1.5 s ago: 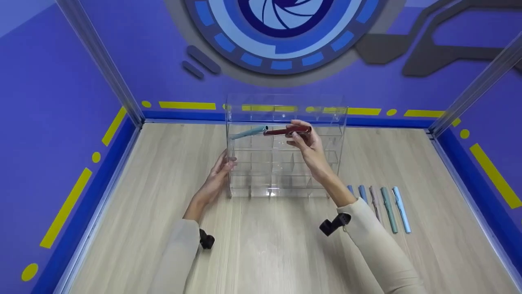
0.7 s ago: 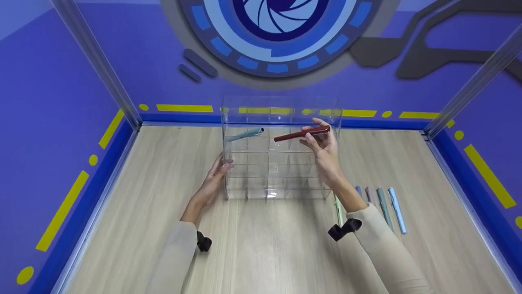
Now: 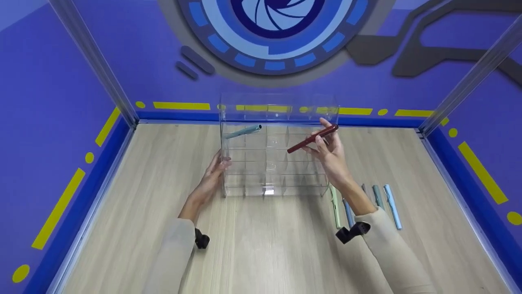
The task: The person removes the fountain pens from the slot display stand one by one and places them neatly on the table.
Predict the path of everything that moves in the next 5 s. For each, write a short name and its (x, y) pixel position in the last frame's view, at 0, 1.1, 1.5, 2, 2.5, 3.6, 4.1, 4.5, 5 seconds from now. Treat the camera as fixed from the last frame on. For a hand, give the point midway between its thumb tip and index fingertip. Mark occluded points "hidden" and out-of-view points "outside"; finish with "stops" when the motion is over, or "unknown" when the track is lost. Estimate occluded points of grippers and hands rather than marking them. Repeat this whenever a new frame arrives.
dark red fountain pen: (312, 139) (327, 165) (335, 176) (348, 182) (360, 188) (380, 194) (404, 196) (413, 203) (413, 209)
right hand: (322, 131) (329, 159) (337, 170) (350, 176) (360, 181) (381, 190) (404, 191) (412, 198) (410, 204)

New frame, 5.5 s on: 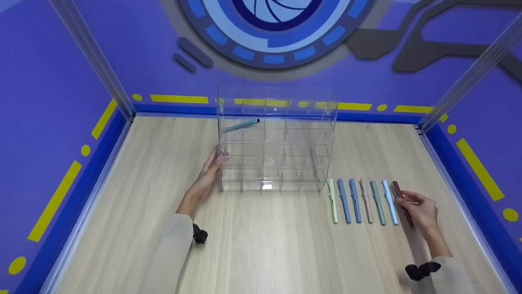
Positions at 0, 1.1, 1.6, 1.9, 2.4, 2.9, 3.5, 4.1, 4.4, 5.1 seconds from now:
right hand: (401, 199) (401, 199) (409, 194) (402, 185) (377, 173) (349, 159) (310, 150) (272, 133) (263, 129) (248, 126)

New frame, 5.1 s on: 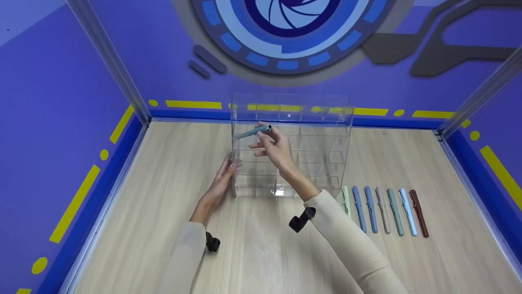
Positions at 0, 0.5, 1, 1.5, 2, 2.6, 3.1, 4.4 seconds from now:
light teal fountain pen: (254, 131) (259, 131) (276, 128) (287, 141) (292, 154) (303, 161) (317, 164) (362, 174)
right hand: (261, 132) (264, 131) (286, 128) (297, 137) (299, 144) (308, 152) (320, 158) (369, 168)

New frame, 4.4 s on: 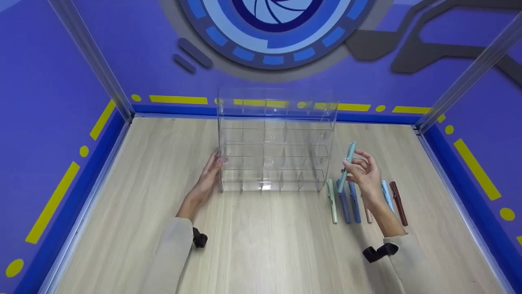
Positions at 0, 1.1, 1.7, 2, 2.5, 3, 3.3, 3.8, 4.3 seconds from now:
light teal fountain pen: (346, 167) (382, 177) (400, 181) (412, 185) (417, 193) (414, 201) stops
right hand: (352, 161) (385, 172) (402, 175) (413, 179) (415, 187) (409, 196) (408, 200) (409, 198) (412, 198)

